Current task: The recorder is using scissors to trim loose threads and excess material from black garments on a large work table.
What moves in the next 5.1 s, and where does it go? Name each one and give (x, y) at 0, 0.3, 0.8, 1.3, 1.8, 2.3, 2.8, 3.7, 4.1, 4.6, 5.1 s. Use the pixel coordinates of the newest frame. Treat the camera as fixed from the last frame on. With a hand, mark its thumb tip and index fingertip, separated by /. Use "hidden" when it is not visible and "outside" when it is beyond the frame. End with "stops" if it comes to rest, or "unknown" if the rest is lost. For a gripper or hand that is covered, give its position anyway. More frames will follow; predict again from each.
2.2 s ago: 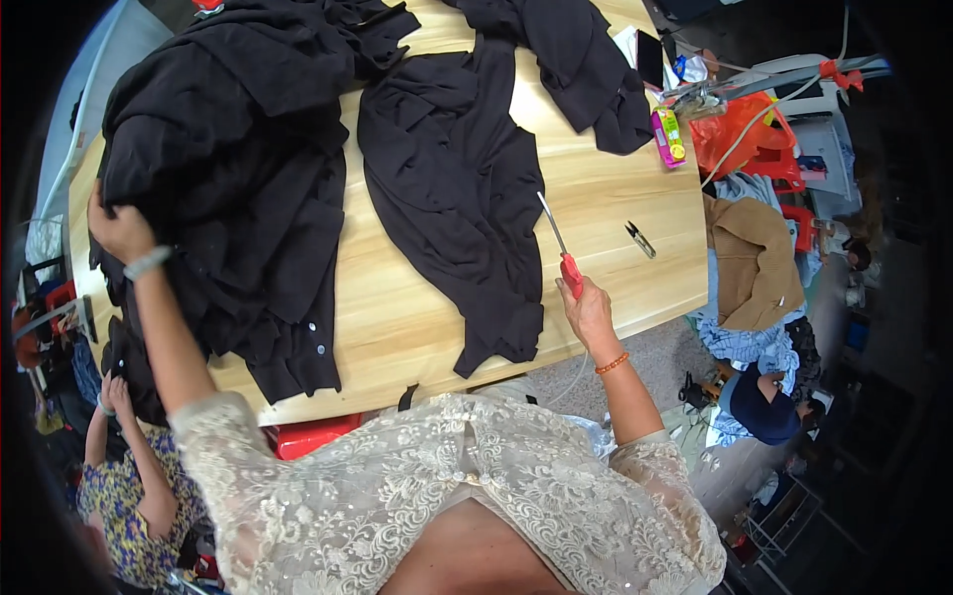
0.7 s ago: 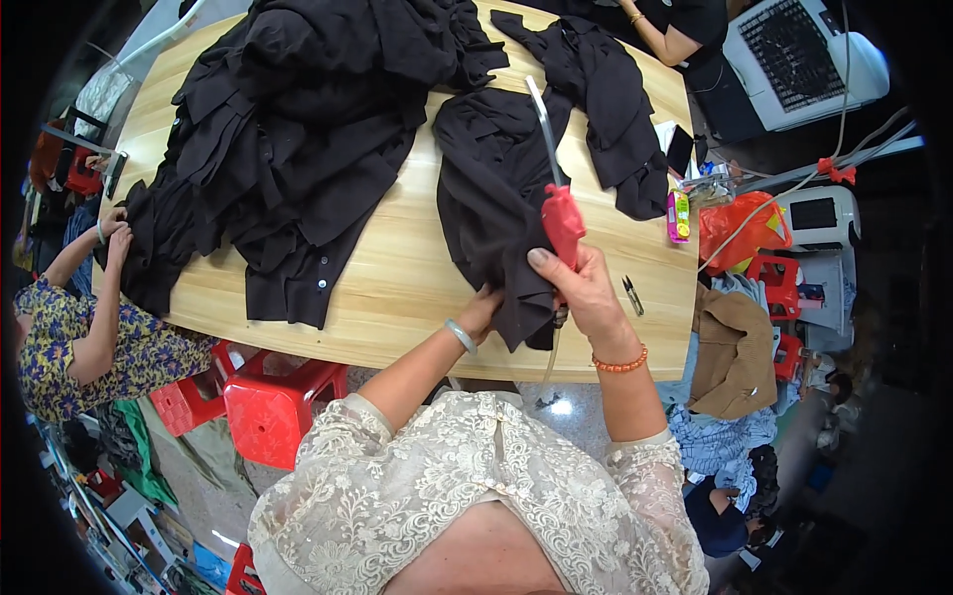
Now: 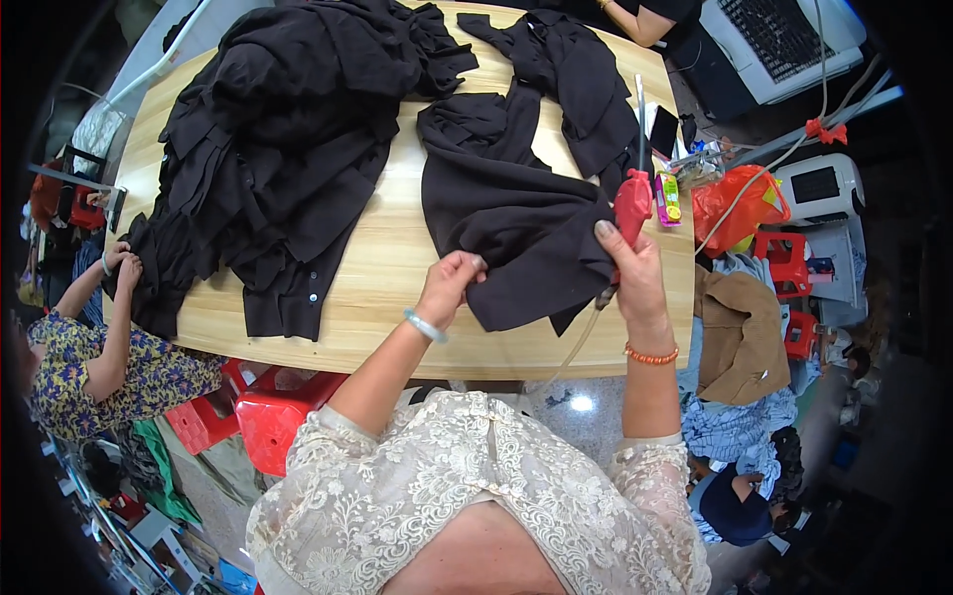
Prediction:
red air blow gun with metal nozzle: (633, 202) (459, 180) (546, 292) (516, 333) (516, 332) (492, 349) (498, 326) (483, 349) (491, 338) (558, 266) (554, 248)
black button-up shirt: (514, 223) (486, 176) (443, 247) (441, 235) (439, 229) (440, 226) (442, 219) (439, 218) (446, 218) (443, 214) (446, 221)
left hand: (480, 261)/(484, 267) (516, 348)/(520, 325) (429, 371)/(417, 388) (422, 312)/(409, 330) (383, 304)/(390, 305) (392, 297)/(402, 300) (368, 260)/(372, 260) (407, 313)/(404, 309) (397, 315)/(396, 312) (400, 322)/(400, 317) (372, 317)/(367, 302)
right hand: (600, 220)/(594, 233) (469, 239)/(467, 240) (547, 310)/(557, 303) (523, 349)/(531, 338) (528, 351)/(534, 335) (501, 359)/(508, 343) (495, 341)/(503, 326) (489, 365)/(502, 354) (494, 353)/(504, 341) (552, 283)/(569, 270) (539, 268)/(569, 238)

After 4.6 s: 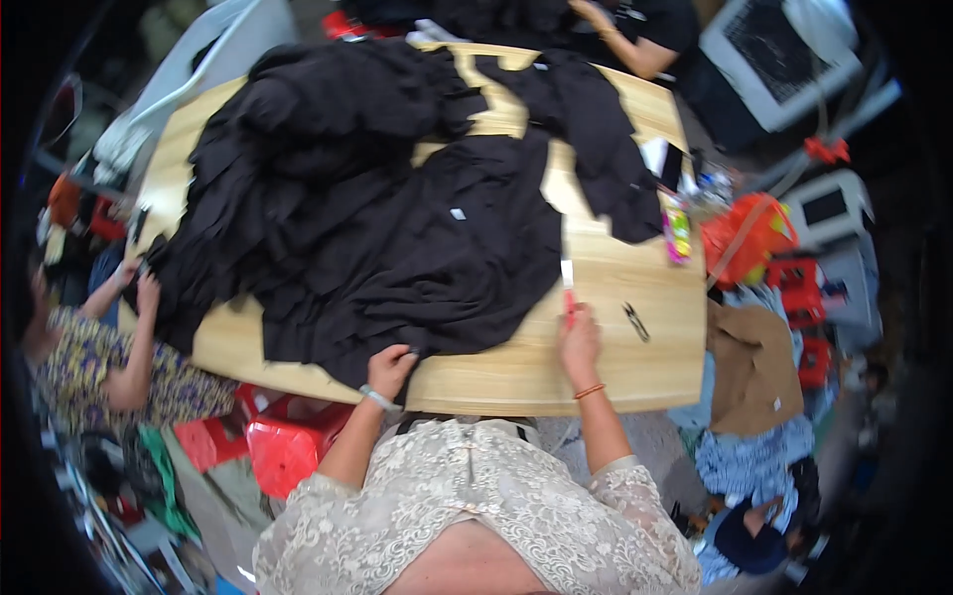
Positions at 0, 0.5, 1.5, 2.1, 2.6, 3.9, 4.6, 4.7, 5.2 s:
red air blow gun with metal nozzle: (569, 303) (563, 285) (686, 337) (708, 310) (697, 311) hidden (718, 316) (718, 316) hidden
black button-up shirt: (459, 253) (458, 258) (451, 251) (422, 254) (429, 265) (454, 248) (457, 240) (461, 235) (457, 245)
left hand: (414, 355)/(414, 351) (386, 349)/(382, 334) (366, 335)/(362, 307) (342, 325)/(340, 309) (345, 325)/(347, 310) (404, 337)/(405, 332) (395, 324)/(399, 316) (394, 320)/(398, 315) (414, 345)/(406, 337)
right hand: (563, 320)/(580, 307) (551, 305)/(580, 275) (658, 374)/(680, 361) (692, 328)/(703, 325) (696, 318)/(699, 323) (411, 341)/(416, 333) (398, 323)/(402, 325) (398, 320)/(402, 322) (395, 309)/(403, 316)

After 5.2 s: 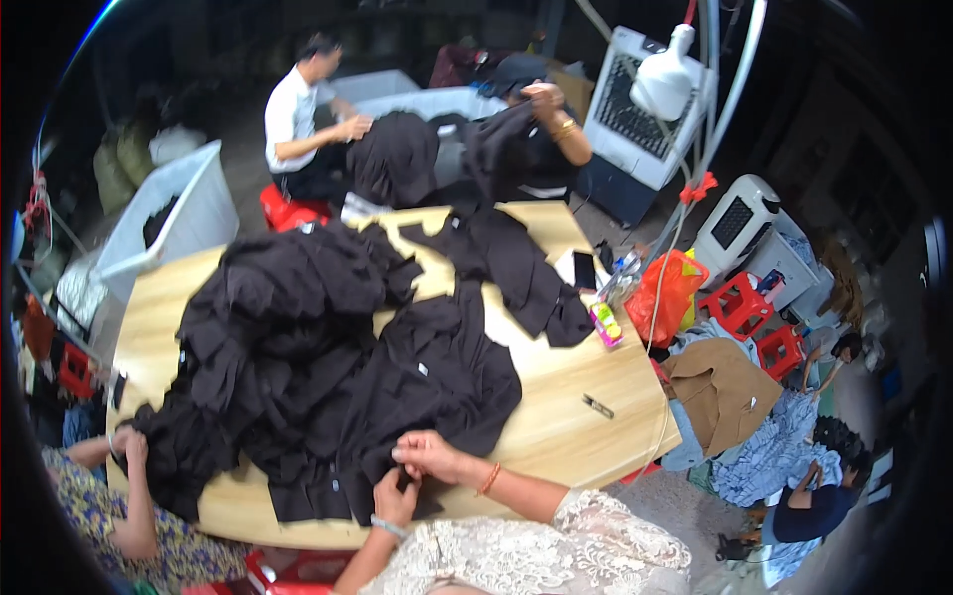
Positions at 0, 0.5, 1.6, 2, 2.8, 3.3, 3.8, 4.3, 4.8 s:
black button-up shirt: (432, 390) (412, 394) (427, 394) (412, 392) (405, 405) (409, 400) (412, 401) (408, 402) (405, 388)
left hand: (417, 480)/(408, 474) (425, 489)/(426, 484) (404, 477)/(396, 457) (409, 477)/(408, 470) (420, 480)/(414, 477) (409, 478)/(403, 473) (412, 473)/(407, 465) (416, 478)/(412, 474) (425, 470)/(411, 455)
right hand: (396, 452)/(403, 456) (418, 439)/(422, 437) (425, 476)/(420, 467) (426, 470)/(420, 463) (427, 467)/(424, 464) (421, 468)/(423, 461) (418, 467)/(416, 463) (421, 480)/(428, 477) (405, 433)/(412, 437)

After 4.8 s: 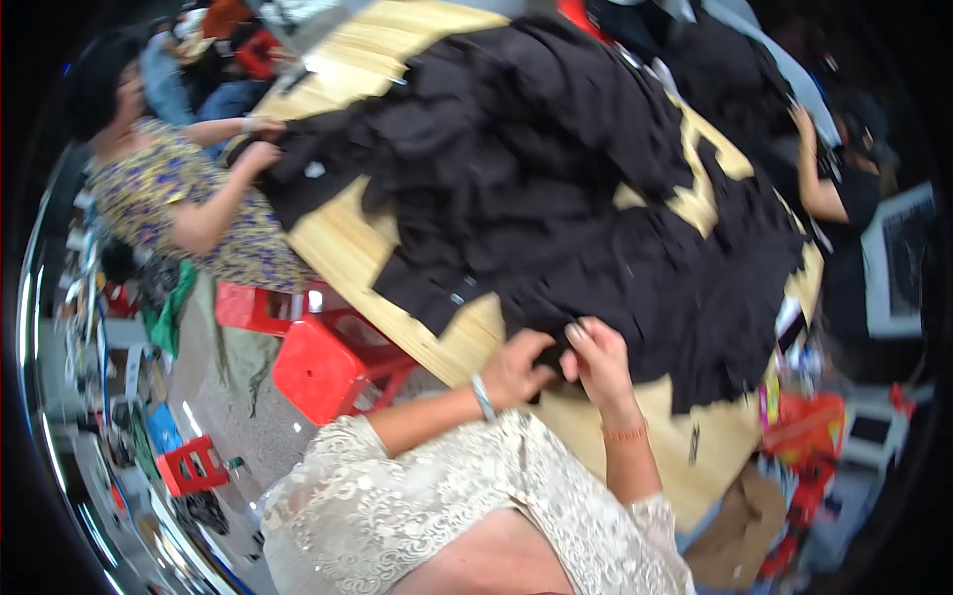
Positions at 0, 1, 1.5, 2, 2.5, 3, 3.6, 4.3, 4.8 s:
black button-up shirt: (610, 290) (602, 292) (641, 307) (646, 335) (635, 331) (630, 314) (592, 288) (566, 348) (561, 391)
left hand: (551, 371)/(554, 348) (537, 364)/(538, 363) (500, 335)/(512, 310) (529, 338)/(533, 331) (519, 349)/(523, 349) (514, 355)/(522, 348) (457, 338)/(445, 301) (574, 348)/(589, 342) (553, 386)/(570, 398)
right hand: (574, 329)/(575, 339) (553, 365)/(559, 362) (515, 357)/(524, 348) (542, 363)/(550, 354) (530, 371)/(535, 375) (528, 384)/(535, 374) (553, 320)/(554, 298) (571, 402)/(597, 342) (570, 387)/(569, 348)

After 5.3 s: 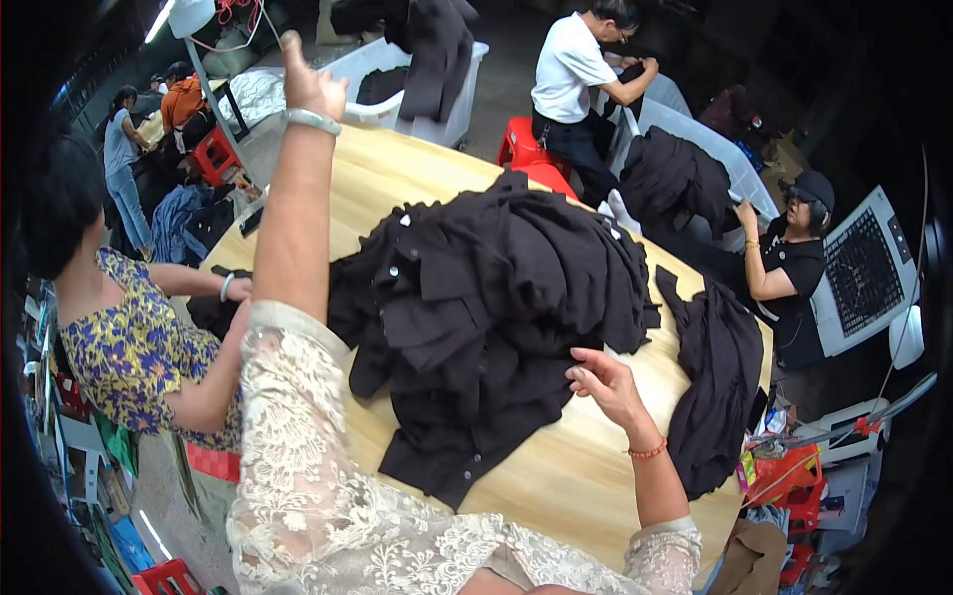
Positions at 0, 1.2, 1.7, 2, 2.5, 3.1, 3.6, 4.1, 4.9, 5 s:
black button-up shirt: hidden (604, 448) (588, 486) (586, 488) (589, 483) (617, 475) (624, 472) (629, 474) (638, 472) (638, 471)
left hand: (306, 38)/(320, 64) (499, 510)/(505, 504) (520, 486)/(544, 472) (525, 477)/(535, 471) (482, 464)/(486, 458) (512, 474)/(519, 466) (553, 502)/(557, 484) (552, 509)/(551, 497) (571, 506)/(577, 489) (570, 507)/(574, 493)
right hand: (578, 371)/(573, 353) (651, 500)/(650, 498) (614, 470)/(611, 462) (623, 466)/(617, 454) (672, 465)/(671, 462) (554, 490)/(560, 476) (562, 497)/(561, 491) (564, 502)/(565, 497) (600, 492)/(598, 496) (607, 490)/(603, 493)

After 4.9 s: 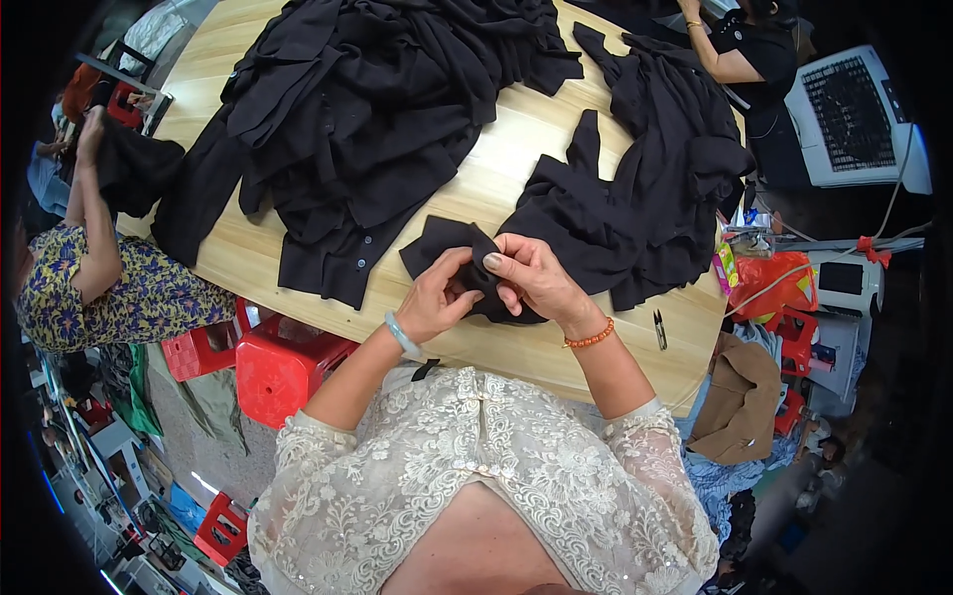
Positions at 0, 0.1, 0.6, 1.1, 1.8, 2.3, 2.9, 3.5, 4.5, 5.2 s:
black button-up shirt: (551, 231) (553, 230) (553, 230) (567, 223) (586, 239) (579, 254) (575, 259) (580, 253) (557, 250) (560, 244)
left hand: (473, 286)/(474, 261) (475, 289)/(475, 269) (471, 295)/(471, 292) (461, 285)/(458, 288) (454, 308)/(462, 300) (445, 332)/(448, 325) (442, 353)/(443, 346) (470, 339)/(476, 328) (464, 327)/(464, 316) (465, 316)/(467, 307)
right hand: (491, 256)/(495, 265) (500, 252)/(501, 259) (488, 283)/(499, 281) (480, 295)/(487, 279) (478, 310)/(479, 296) (467, 335)/(471, 323) (459, 359)/(466, 352) (499, 335)/(505, 330) (515, 316)/(524, 314) (486, 326)/(487, 315)

